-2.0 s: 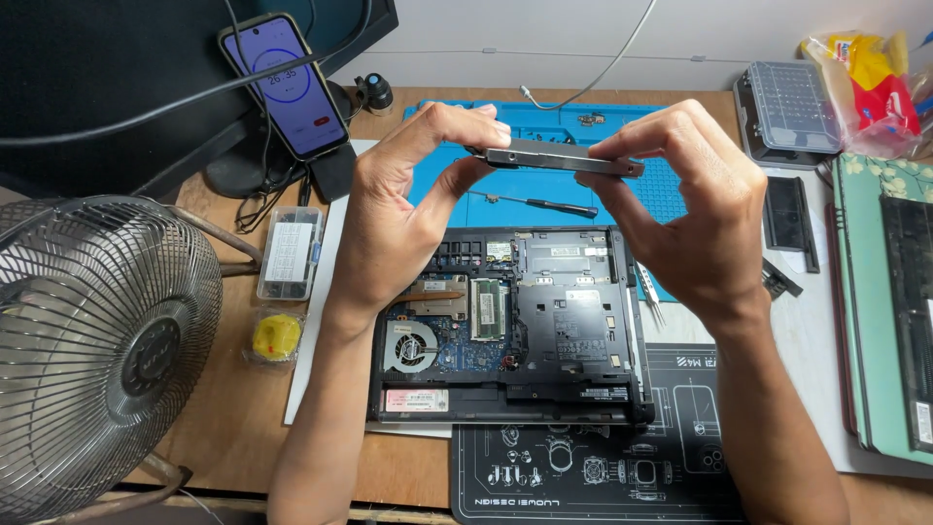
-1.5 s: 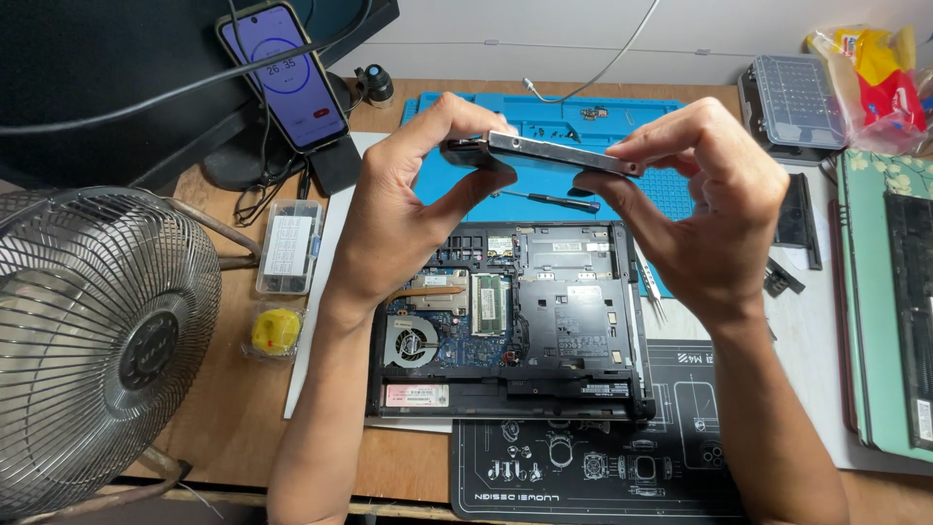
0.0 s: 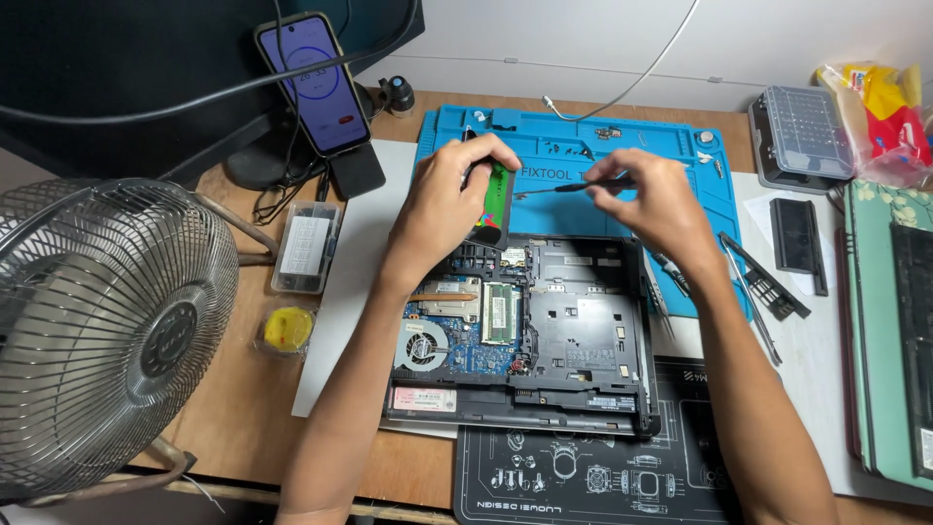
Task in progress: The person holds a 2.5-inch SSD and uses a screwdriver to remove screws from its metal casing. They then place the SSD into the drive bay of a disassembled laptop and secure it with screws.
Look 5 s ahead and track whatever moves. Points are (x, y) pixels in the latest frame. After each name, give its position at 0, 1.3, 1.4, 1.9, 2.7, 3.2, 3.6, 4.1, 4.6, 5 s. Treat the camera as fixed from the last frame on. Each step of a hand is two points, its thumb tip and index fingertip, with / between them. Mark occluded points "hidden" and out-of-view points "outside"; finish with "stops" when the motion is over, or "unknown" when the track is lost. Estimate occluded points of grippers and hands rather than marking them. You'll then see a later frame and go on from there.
green-labelled SSD in metal caddy: (487, 201) (551, 217) (547, 212) (531, 203) (533, 202) (524, 196) (522, 200) (522, 211) (523, 221) (519, 218)
black screwdriver with blue cap: (577, 187) (692, 135) (685, 142) (744, 115) (760, 109) (787, 147) (788, 147) (782, 145) (781, 165) (771, 149)
left hand: (479, 165)/(517, 171) (584, 199)/(581, 203) (575, 187)/(573, 193) (550, 166)/(553, 161) (546, 160)/(553, 155) (539, 170)/(526, 155) (536, 170)/(505, 84) (542, 171)/(529, 153) (545, 181)/(529, 164) (540, 179)/(523, 161)
right hand: (590, 192)/(589, 186) (719, 96)/(730, 106) (732, 96)/(745, 106) (815, 100)/(841, 80) (851, 95)/(893, 69) (887, 150)/(905, 124) (891, 147)/(898, 121) (886, 139)/(887, 130) (898, 158)/outside (920, 151)/outside

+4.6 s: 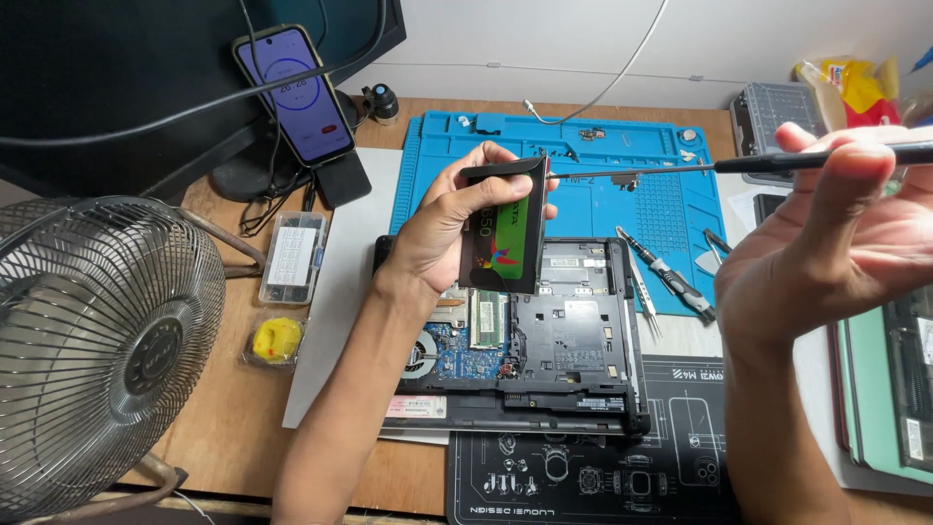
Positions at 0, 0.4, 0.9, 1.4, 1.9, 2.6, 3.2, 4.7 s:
green-labelled SSD in metal caddy: (503, 226) (499, 223) (500, 226) (497, 223) (495, 222) (506, 220) (536, 195) (565, 253)
black screwdriver with blue cap: (751, 165) (739, 150) (742, 156) (741, 159) (742, 136) (781, 116) (681, 160) (676, 166)
left hand: (522, 186)/(508, 169) (518, 184)/(502, 166) (520, 186)/(504, 170) (517, 182)/(498, 166) (515, 182)/(499, 164) (518, 190)/(482, 111) (533, 224)/(569, 229) (603, 269)/(585, 276)
right hand: (863, 156)/(915, 146) (880, 149)/(910, 119) (884, 137)/(871, 150) (861, 141)/outside (848, 123)/outside (850, 97)/(932, 58) (691, 124)/(721, 106) (687, 135)/(690, 109)

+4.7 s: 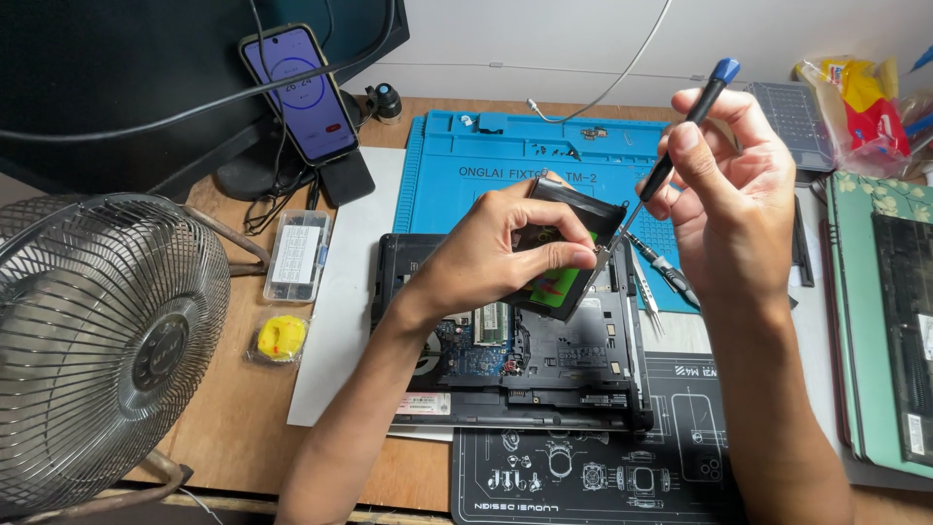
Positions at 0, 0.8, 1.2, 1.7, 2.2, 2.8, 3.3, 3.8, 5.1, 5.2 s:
green-labelled SSD in metal caddy: (561, 245) (517, 205) (513, 203) (511, 204) (513, 195) (481, 151) (530, 189) (538, 223) (528, 234) (527, 235)
black screwdriver with blue cap: (669, 159) (780, 131) (751, 141) (743, 149) (820, 119) (826, 116) (796, 131) (754, 178) (747, 141) (744, 146)
left hand: (598, 260)/(581, 268) (555, 201)/(548, 197) (550, 189)/(547, 192) (550, 191)/(545, 198) (528, 195)/(545, 135) (492, 167)/(416, 127) (522, 185)/(516, 166) (543, 197)/(544, 188) (542, 204)/(529, 203) (543, 205)/(536, 206)
right hand: (679, 128)/(683, 104) (881, 115)/(925, 60) (835, 124)/(882, 81) (816, 131)/(860, 105) (931, 119)/(902, 94) (928, 122)/(918, 92) (897, 119)/(868, 100) (842, 174)/(880, 158) (918, 119)/(880, 75) (887, 115)/(851, 120)

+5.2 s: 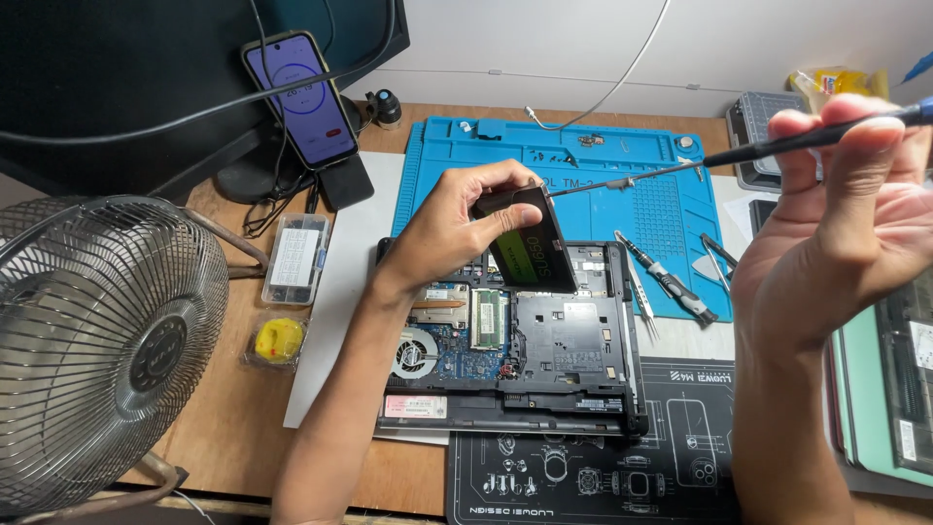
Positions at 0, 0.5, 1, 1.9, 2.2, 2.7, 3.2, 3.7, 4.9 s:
green-labelled SSD in metal caddy: (528, 239) (534, 247) (511, 213) (536, 228) (542, 231) (545, 237) (498, 200) (494, 193) (500, 199)
black screwdriver with blue cap: (741, 155) (741, 134) (798, 118) (638, 168) (626, 177) (625, 178) (755, 168) (759, 147) (740, 153)
left hand: (543, 210)/(536, 211) (548, 218)/(539, 222) (512, 172)/(513, 135) (575, 229)/(579, 226) (586, 233)/(582, 231) (584, 232)/(572, 242) (524, 183)/(525, 187) (508, 173)/(513, 166) (522, 180)/(526, 170)
right hand: (879, 126)/(844, 130) (805, 116)/(928, 86) (869, 100)/(864, 93) (629, 155)/(724, 112) (615, 168)/(704, 130) (614, 176)/(686, 132) (811, 136)/(881, 86) (840, 142)/(906, 103) (815, 148)/(875, 123)

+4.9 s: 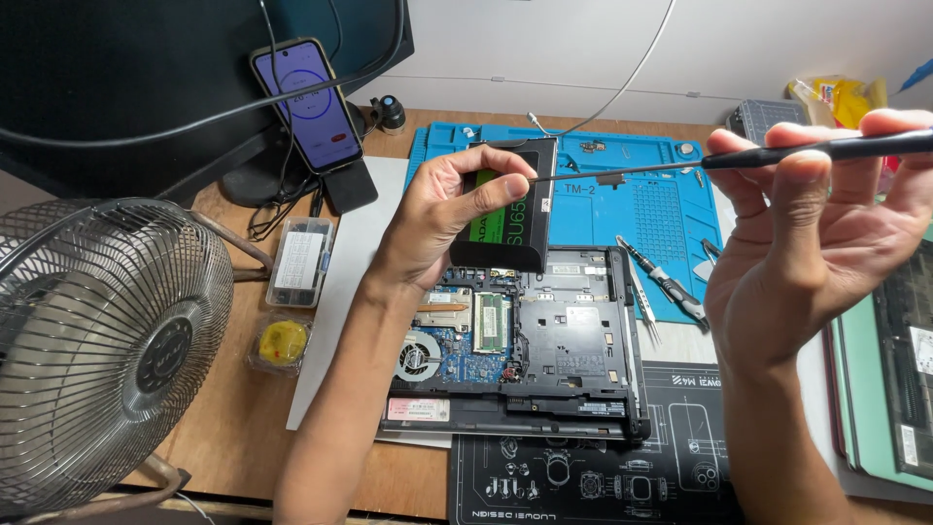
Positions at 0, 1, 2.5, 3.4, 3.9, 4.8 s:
green-labelled SSD in metal caddy: (501, 203) (487, 159) (513, 193) (492, 178) (481, 171) (493, 180)
black screwdriver with blue cap: (736, 159) (738, 181) (754, 159) (794, 168) (733, 183) (745, 192)
left hand: (523, 184)/(527, 174) (484, 157)/(482, 126) (548, 202)/(549, 183) (508, 174)/(517, 151) (492, 166)/(471, 152) (504, 174)/(474, 172)
right hand: (808, 154)/(867, 130) (818, 177)/(905, 176) (829, 154)/(890, 163) (893, 168)/(863, 156) (813, 176)/(929, 169) (832, 178)/outside

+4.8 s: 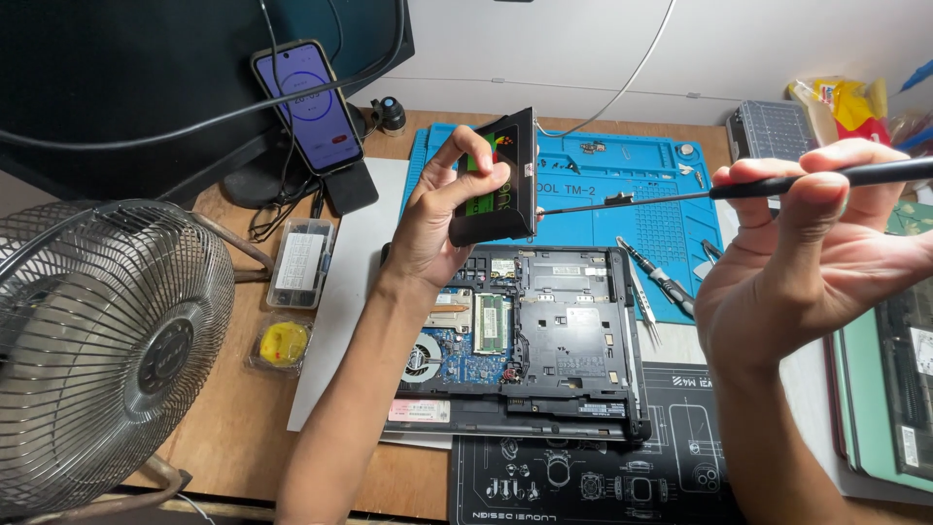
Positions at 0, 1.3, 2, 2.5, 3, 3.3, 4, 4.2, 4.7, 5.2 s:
black screwdriver with blue cap: (745, 190) (742, 168) (742, 176) (746, 200) (739, 180) (732, 181) (733, 191) (730, 173) stops
right hand: (831, 176)/outside (833, 158)/(876, 161) (839, 166)/(900, 160) (842, 189)/(857, 186) (871, 175)/(881, 177) (863, 175)/(898, 181) (861, 170)/(928, 151) (846, 163)/outside (863, 170)/(915, 144) (858, 159)/outside

